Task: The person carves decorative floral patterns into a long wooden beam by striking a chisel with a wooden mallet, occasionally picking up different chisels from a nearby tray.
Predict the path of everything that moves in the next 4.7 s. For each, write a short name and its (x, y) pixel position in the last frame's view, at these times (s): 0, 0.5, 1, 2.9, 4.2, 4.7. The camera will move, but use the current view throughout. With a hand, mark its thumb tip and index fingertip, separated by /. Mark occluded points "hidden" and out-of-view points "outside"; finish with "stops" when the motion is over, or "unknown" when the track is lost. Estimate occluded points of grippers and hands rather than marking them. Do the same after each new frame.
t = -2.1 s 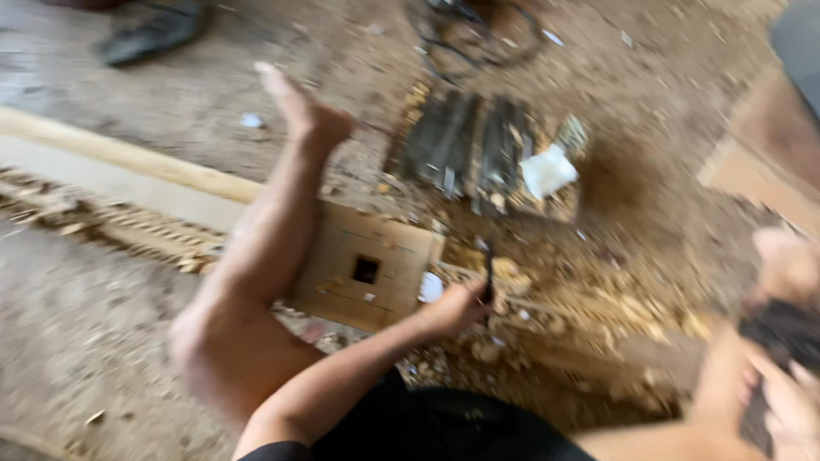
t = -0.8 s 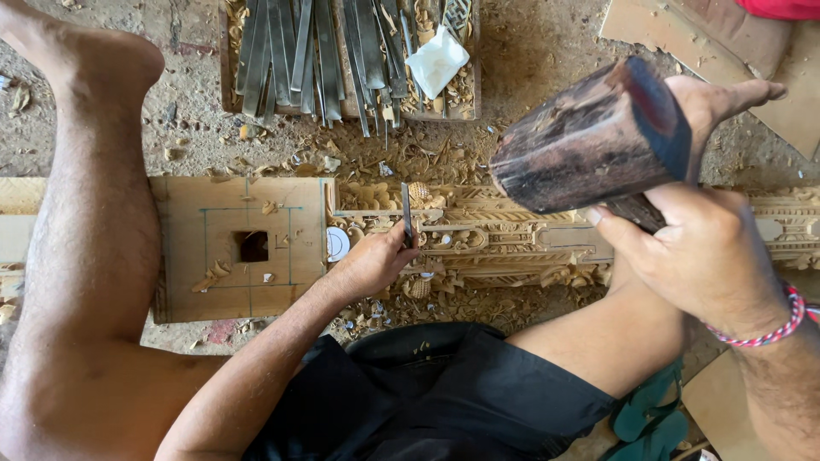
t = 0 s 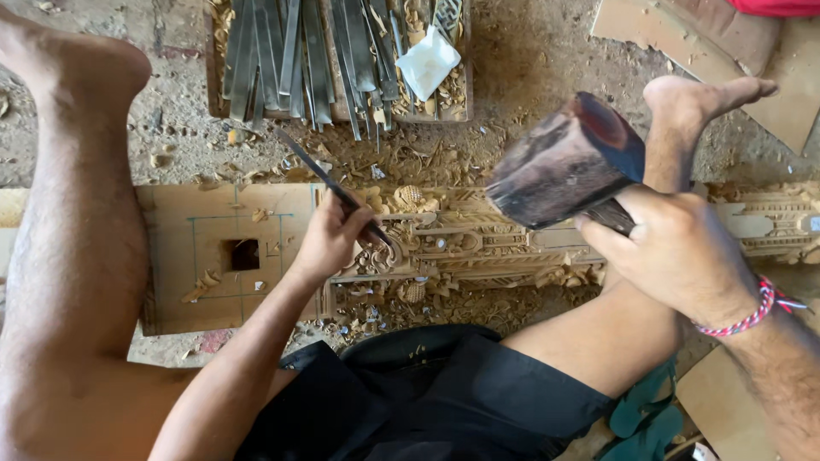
dark wooden mallet: (566, 164) (558, 203) (507, 184) hidden hidden hidden
narrow steel chisel: (336, 188) (390, 238) (412, 247) (421, 318) (423, 315) (494, 298)
left hand: (375, 217)/(372, 211) (401, 256)/(403, 254) (410, 262)/(417, 261) (451, 327)/(412, 329) (452, 351)/(423, 345) (540, 321)/(504, 316)
right hand: (586, 220)/(623, 223) (589, 254)/(643, 277) (536, 241)/(552, 213) unknown

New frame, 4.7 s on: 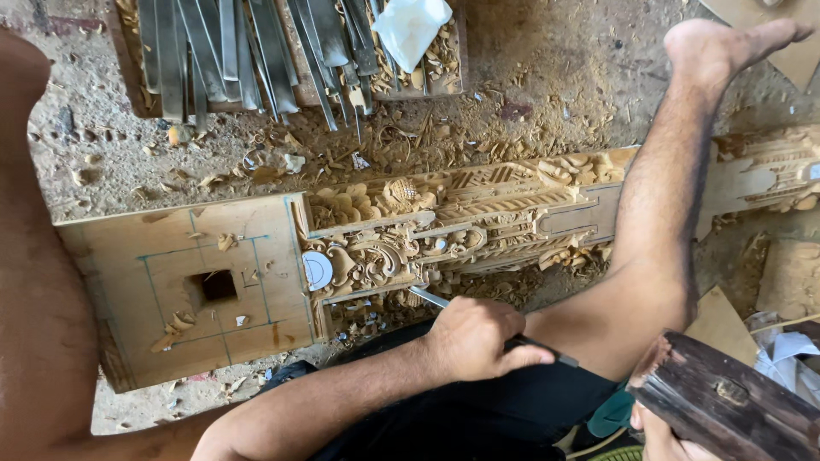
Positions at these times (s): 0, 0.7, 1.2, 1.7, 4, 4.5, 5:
dark wooden mallet: hidden (684, 352) (624, 336) (638, 324) (732, 367) (714, 347) (678, 312)
narrow steel chisel: (493, 327) (474, 304) (478, 308) (487, 322) (483, 317) (471, 308) (473, 313)
left hand: (547, 361)/(505, 341) (526, 317)/(479, 317) (530, 319)/(484, 319) (534, 355)/(493, 333) (524, 344)/(485, 323) (502, 323)/(480, 311) (520, 338)/(477, 321)

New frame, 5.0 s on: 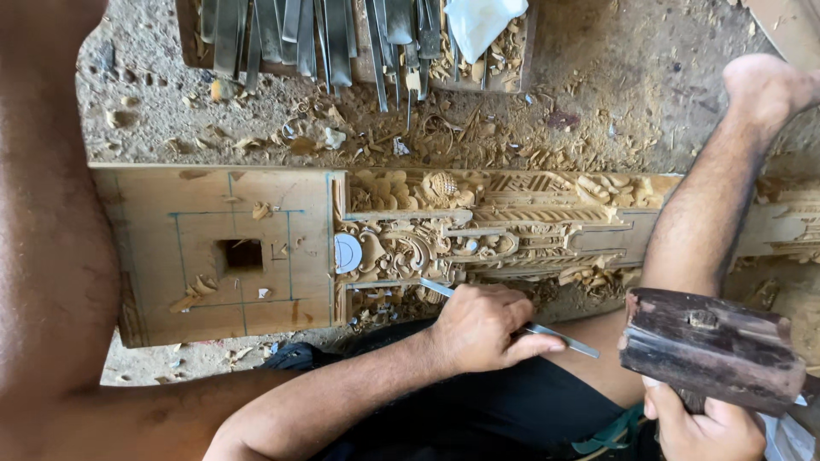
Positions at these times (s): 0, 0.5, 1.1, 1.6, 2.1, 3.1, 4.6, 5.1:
dark wooden mallet: (709, 348) (609, 235) (217, 260) (273, 249) (629, 185) (722, 325) stops
narrow steel chisel: (509, 319) (363, 278) hidden hidden (361, 294) (442, 308) (331, 274) (295, 286)
left hand: (558, 352)/(509, 327) (401, 283)/(395, 279) (398, 284)/(388, 284) (393, 277)/(386, 282) (407, 285)/(399, 290) (440, 329)/(457, 283) (360, 300)/(370, 289) (335, 297)/(339, 286)
right hand: (661, 371)/(661, 372) (601, 279)/(628, 276) (382, 217)/(399, 230) (390, 261)/(425, 241) (662, 229)/(699, 256) (673, 346)/(681, 376) (675, 347)/(679, 358) (674, 345)/(679, 363)

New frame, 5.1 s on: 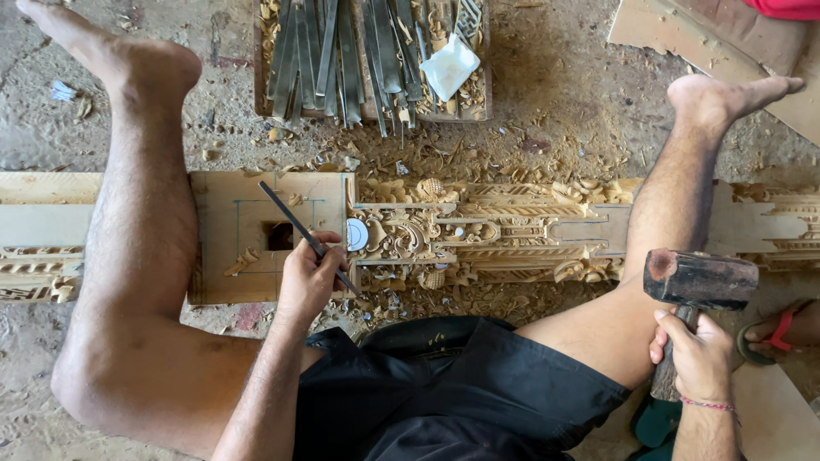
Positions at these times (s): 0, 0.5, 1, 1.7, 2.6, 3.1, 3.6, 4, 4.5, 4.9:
dark wooden mallet: (701, 280) (694, 274) (691, 270) (694, 270) (710, 283) (709, 282) (670, 290) (505, 305) (510, 256) (440, 279)
narrow steel chisel: (309, 238) (319, 220) (311, 209) (443, 230) (445, 240) (444, 230) (355, 217) (359, 239) (348, 232) (357, 237)
left hand: (339, 248)/(342, 243) (343, 231)/(347, 227) (333, 220)/(320, 197) (483, 243)/(456, 239) (489, 248)/(472, 252) (481, 235)/(452, 241) (368, 223)/(374, 227) (372, 234)/(368, 236) (371, 227)/(368, 228) (375, 238)/(380, 234)
right hand: (659, 311)/(668, 327) (657, 306)/(663, 321) (655, 304)/(662, 316) (657, 302)/(664, 316) (667, 312)/(674, 329) (666, 312)/(672, 326) (631, 314)/(634, 344) (525, 317)/(547, 292) (549, 259)/(559, 274) (503, 258)/(488, 257)

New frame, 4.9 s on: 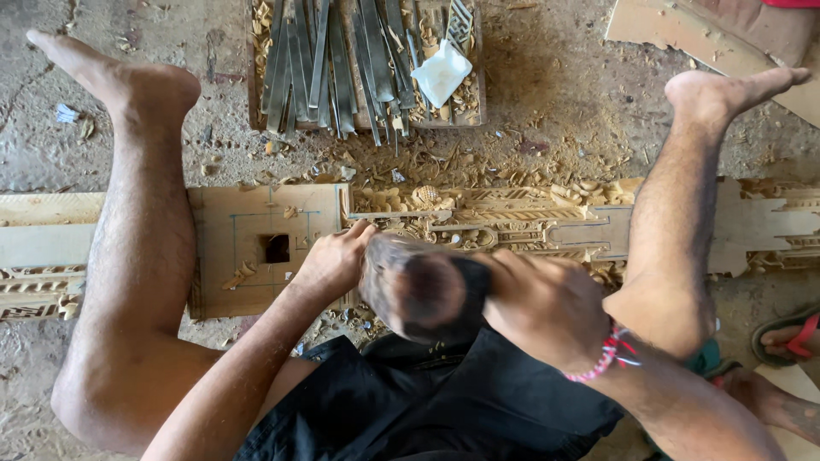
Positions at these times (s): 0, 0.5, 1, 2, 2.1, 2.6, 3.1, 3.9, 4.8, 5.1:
dark wooden mallet: (423, 291) (451, 290) (644, 240) (697, 293) stops
narrow steel chisel: (351, 246) (363, 251) (305, 235) (304, 40) (306, 44) hidden hidden hidden hidden hidden
thin steel chisel: hidden hidden hidden hidden hidden (347, 82) (412, 286) (446, 285) (289, 69) hidden
left hand: (369, 247)/(374, 243) (356, 242)/(366, 236) (347, 249)/(343, 248) (312, 91)/(305, 71) (314, 89)/(306, 70) (346, 118)/(352, 121) (419, 289)/(414, 293) (428, 300)/(423, 292) (301, 97)/(295, 75) (289, 129)/(289, 125)
right hand: (486, 268)/(469, 268) (497, 292)/(504, 291) (629, 281)/(655, 297) (656, 318)/(662, 348) (658, 319)/(664, 349) (656, 320)/(661, 353) (658, 326)/(668, 356) (658, 323)/(668, 355) (657, 324)/(663, 354) (657, 321)/(667, 349)

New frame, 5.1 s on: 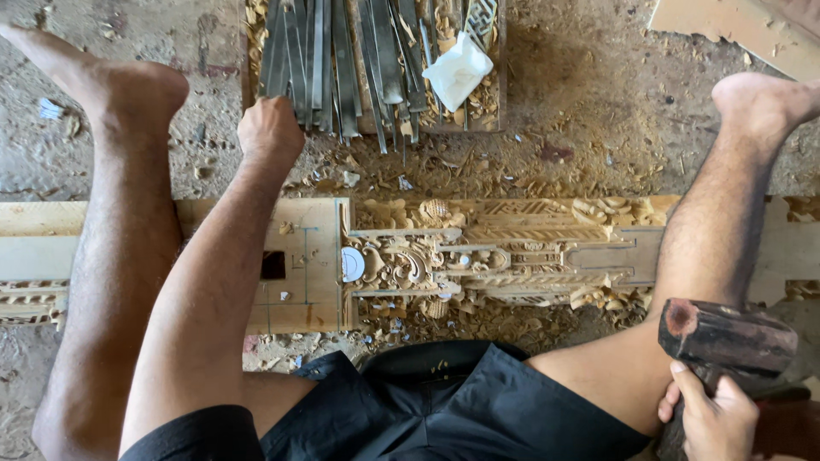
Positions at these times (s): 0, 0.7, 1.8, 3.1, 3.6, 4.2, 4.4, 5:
dark wooden mallet: (728, 339) (729, 342) (729, 342) (680, 234) (634, 237) (632, 243) (671, 236) (646, 254)
flat steel chisel: hidden hidden (336, 111) (493, 252) (493, 257) (489, 262) (485, 269) (481, 279)
left hand: (284, 128)/(284, 124) (299, 109)/(316, 83) (354, 136)/(350, 122) (508, 253)/(493, 244) (506, 259)/(491, 253) (504, 267)/(487, 258) (501, 273)/(481, 265) (495, 283)/(474, 277)
right hand: (677, 360)/(686, 392) (679, 365)/(682, 401) (679, 367)/(683, 401) (630, 274)/(633, 284) (610, 280)/(618, 298) (613, 289)/(628, 320) (626, 282)/(640, 313) (634, 303)/(643, 329)

